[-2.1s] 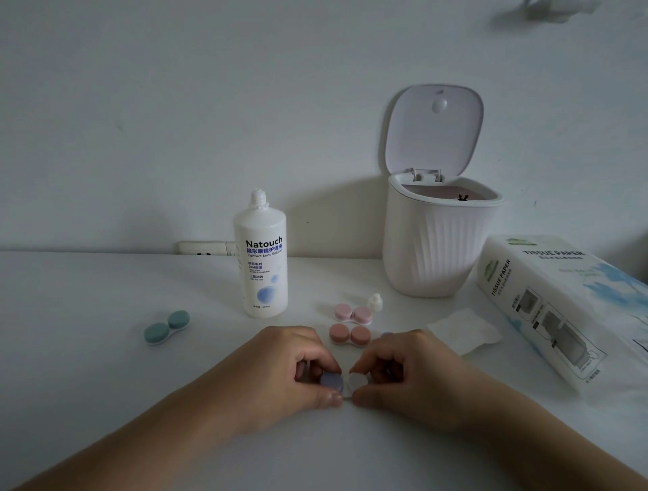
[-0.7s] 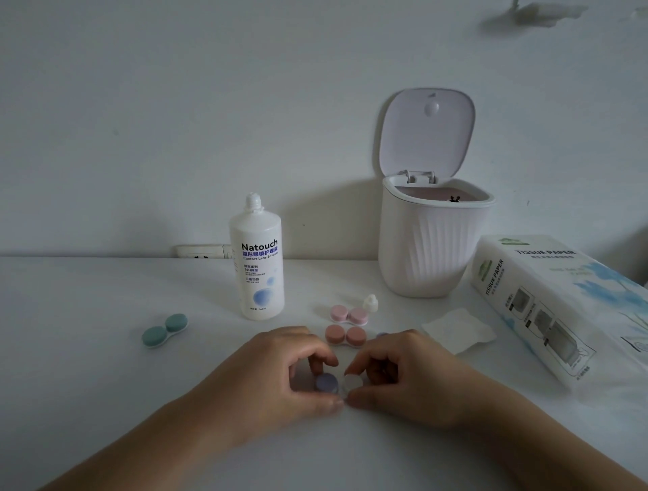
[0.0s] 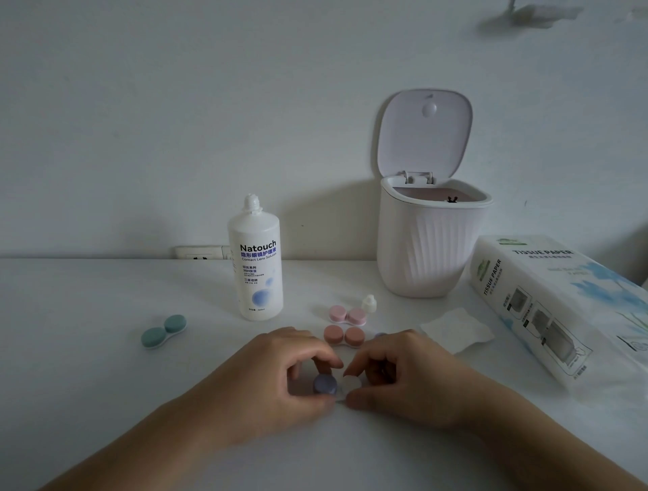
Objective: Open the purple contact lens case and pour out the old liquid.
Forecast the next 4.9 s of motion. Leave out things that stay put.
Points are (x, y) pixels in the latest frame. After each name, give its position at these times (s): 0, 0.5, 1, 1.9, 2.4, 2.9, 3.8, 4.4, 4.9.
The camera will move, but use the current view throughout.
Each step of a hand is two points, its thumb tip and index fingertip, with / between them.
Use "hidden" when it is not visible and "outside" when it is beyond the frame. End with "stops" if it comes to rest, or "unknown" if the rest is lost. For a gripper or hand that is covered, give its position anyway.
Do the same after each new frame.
white contact lens case base: (338, 389) (337, 389) (338, 389) (336, 388) (336, 387) (337, 387) (332, 372) (352, 293) (392, 177)
purple lens case cap: (325, 384) (324, 382) (324, 363) (313, 350) stops
white tissue sheet: (457, 330) (457, 330) (457, 330) (457, 330) (457, 330) (447, 324) (431, 314) (439, 311) (441, 311)
left hand: (334, 405)/(344, 367) (328, 396)/(344, 370) (340, 369)/(349, 360) (318, 358)/(317, 346) (326, 406)/(330, 371) (329, 405)/(332, 378) (321, 385)/(322, 370) (342, 300)/(343, 289) (384, 180)/(380, 177)
right hand: (347, 399)/(349, 376) (346, 398)/(348, 378) (349, 399)/(351, 379) (350, 400)/(346, 376) (350, 400)/(345, 373) (380, 334)/(376, 329) (439, 319)/(448, 335) (447, 316)/(449, 330) (451, 317)/(450, 329)

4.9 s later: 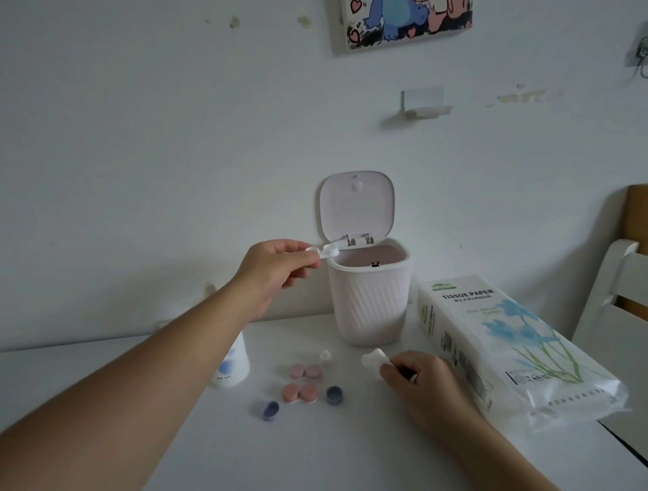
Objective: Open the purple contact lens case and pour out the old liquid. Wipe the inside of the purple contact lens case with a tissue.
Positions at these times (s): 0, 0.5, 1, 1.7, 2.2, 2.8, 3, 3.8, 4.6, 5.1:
white contact lens case base: (323, 252) (348, 244) hidden hidden (341, 245) (291, 378) (293, 375) (287, 372) (288, 385) (287, 382)
white tissue sheet: (376, 361) (377, 360) (377, 361) (378, 362) (379, 359) (342, 334) (293, 335) (294, 387) stops
left hand: (316, 256)/(313, 253) (345, 243)/(349, 242) (338, 229)/(349, 240) (336, 238)/(344, 253) (342, 249)/(338, 245) (284, 387)/(284, 369) (285, 382)/(285, 367) (289, 384)/(288, 362) (297, 395)/(285, 383) (295, 391)/(283, 379)
right hand: (386, 366)/(392, 375) (384, 364)/(397, 371) (385, 364)/(398, 373) (385, 365)/(398, 375) (389, 363)/(394, 372) (357, 331)/(360, 347) (313, 330)/(312, 349) (300, 373)/(318, 376) (303, 375)/(300, 394) (303, 371)/(296, 393)

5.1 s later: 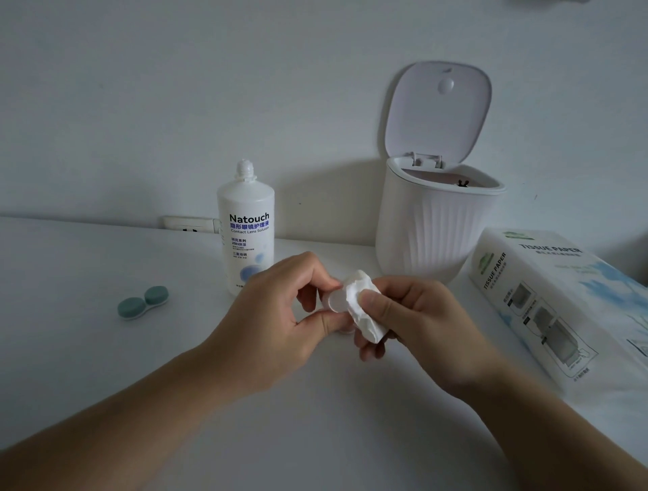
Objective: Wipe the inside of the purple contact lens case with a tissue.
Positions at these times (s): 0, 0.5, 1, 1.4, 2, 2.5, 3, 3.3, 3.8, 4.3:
white contact lens case base: (340, 301) (338, 299) (323, 290) (337, 312) (337, 298) (341, 313) (343, 312) (328, 277) (332, 285) (336, 286)
white tissue sheet: (364, 305) (351, 333) (381, 272) (360, 307) (359, 323) (365, 318) (370, 302) (401, 268) (439, 308) hidden
left hand: (349, 314)/(335, 297) (332, 308)/(348, 285) (324, 294)/(346, 259) (337, 311)/(348, 293) (327, 306)/(352, 282) (343, 323)/(340, 307) (350, 321)/(330, 313) (332, 293)/(312, 285) (335, 296)/(312, 293) (337, 294)/(321, 288)
right hand: (361, 292)/(349, 316) (343, 324)/(339, 327) (389, 267)/(368, 275) (355, 302)/(343, 315) (346, 314)/(345, 336) (353, 308)/(357, 340) (365, 295)/(362, 318) (398, 266)/(398, 289) (434, 301)/(457, 321) (351, 296)/(342, 271)

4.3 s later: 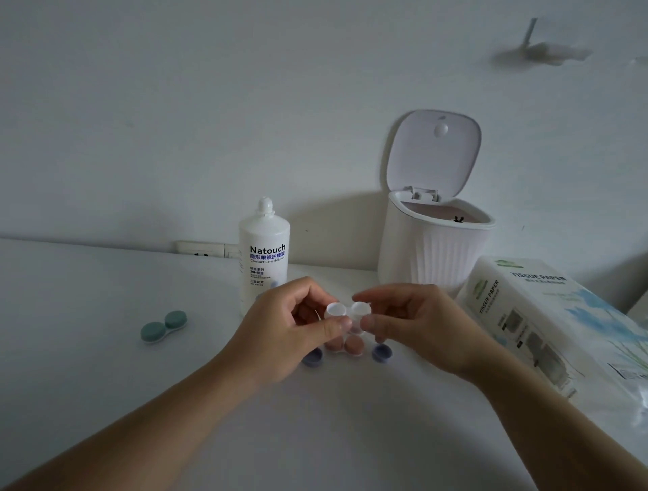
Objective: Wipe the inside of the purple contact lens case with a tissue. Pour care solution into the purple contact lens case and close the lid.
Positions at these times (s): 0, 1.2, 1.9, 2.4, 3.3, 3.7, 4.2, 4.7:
white contact lens case base: (348, 313) (364, 315) (370, 305) (366, 309) (356, 324) (353, 329) stops
Natouch solution bottle: (264, 259) (262, 265) (285, 276) (289, 272) (284, 288) (281, 286) (279, 283) (277, 278)
left hand: (349, 320)/(335, 315) (281, 278)/(261, 254) (301, 312)/(285, 256) (299, 307)/(291, 248) (272, 311)/(288, 261) (263, 306)/(287, 262) (263, 303)/(288, 261) (261, 294)/(288, 256)
right hand: (363, 323)/(353, 298) (367, 323)/(368, 318) (374, 317)/(371, 299) (381, 323)/(370, 304) (361, 337)/(362, 322) (355, 343)/(356, 322) (356, 345)/(354, 328) (357, 347)/(355, 329)

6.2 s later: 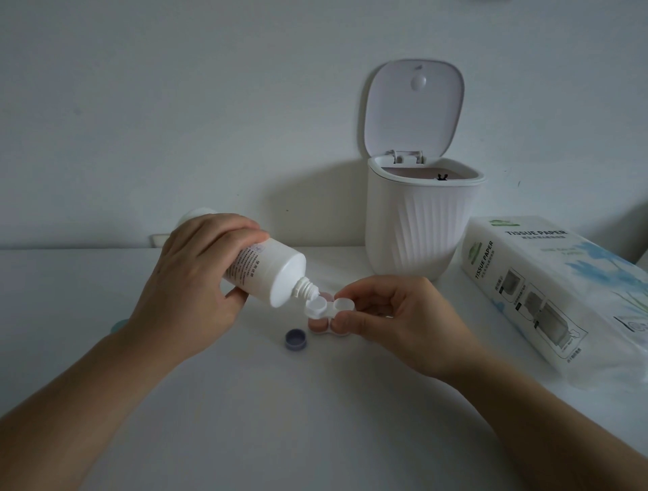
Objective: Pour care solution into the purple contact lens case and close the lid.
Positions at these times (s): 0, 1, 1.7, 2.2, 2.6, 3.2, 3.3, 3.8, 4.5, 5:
white contact lens case base: (330, 308) (332, 304) (325, 338) (324, 368) (323, 371) (311, 368) (306, 370) (301, 370) (329, 322) (330, 322)
Natouch solution bottle: (251, 262) (253, 263) (238, 249) (238, 249) (238, 248) (238, 251) (240, 251) (245, 260) (261, 275) (263, 277)
left hand: (240, 285)/(258, 238) (243, 288)/(256, 238) (250, 281)/(231, 230) (250, 281)/(230, 231) (249, 279)/(229, 229) (250, 282)/(230, 230) (250, 283)/(231, 232) (253, 290)/(243, 237) (260, 299)/(265, 247) (252, 299)/(270, 251)
right hand: (337, 320)/(333, 308) (341, 318)/(337, 305) (340, 349)/(334, 333) (335, 373)/(324, 346) (336, 372)/(318, 331) (322, 400)/(327, 360) (314, 407)/(318, 362) (312, 390)/(310, 360) (339, 334)/(331, 315) (337, 331)/(331, 316)

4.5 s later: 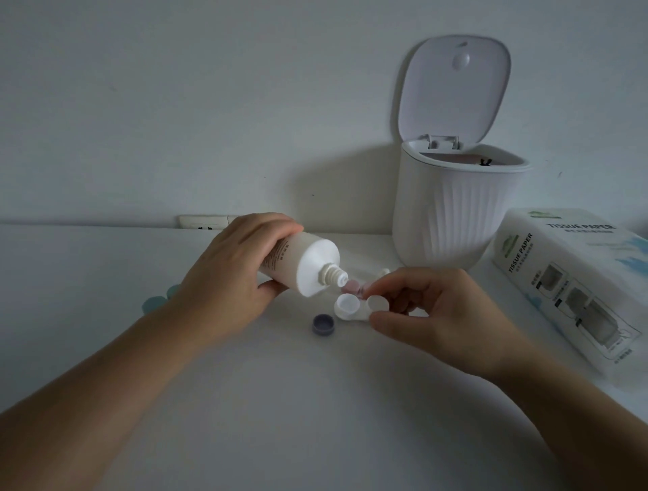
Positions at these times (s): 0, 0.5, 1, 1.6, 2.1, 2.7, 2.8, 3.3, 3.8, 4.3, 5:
Natouch solution bottle: (290, 258) (291, 261) (290, 259) (290, 257) (289, 257) (289, 257) (289, 257) (288, 257) (279, 241) (262, 236) (261, 225)
left hand: (288, 283)/(295, 229) (279, 282)/(300, 234) (271, 279)/(300, 237) (267, 277)/(299, 235) (269, 278)/(299, 235) (269, 282)/(300, 238) (268, 281)/(299, 237) (273, 280)/(300, 235) (287, 274)/(278, 219) (281, 248)/(265, 218) (357, 329)/(359, 297)

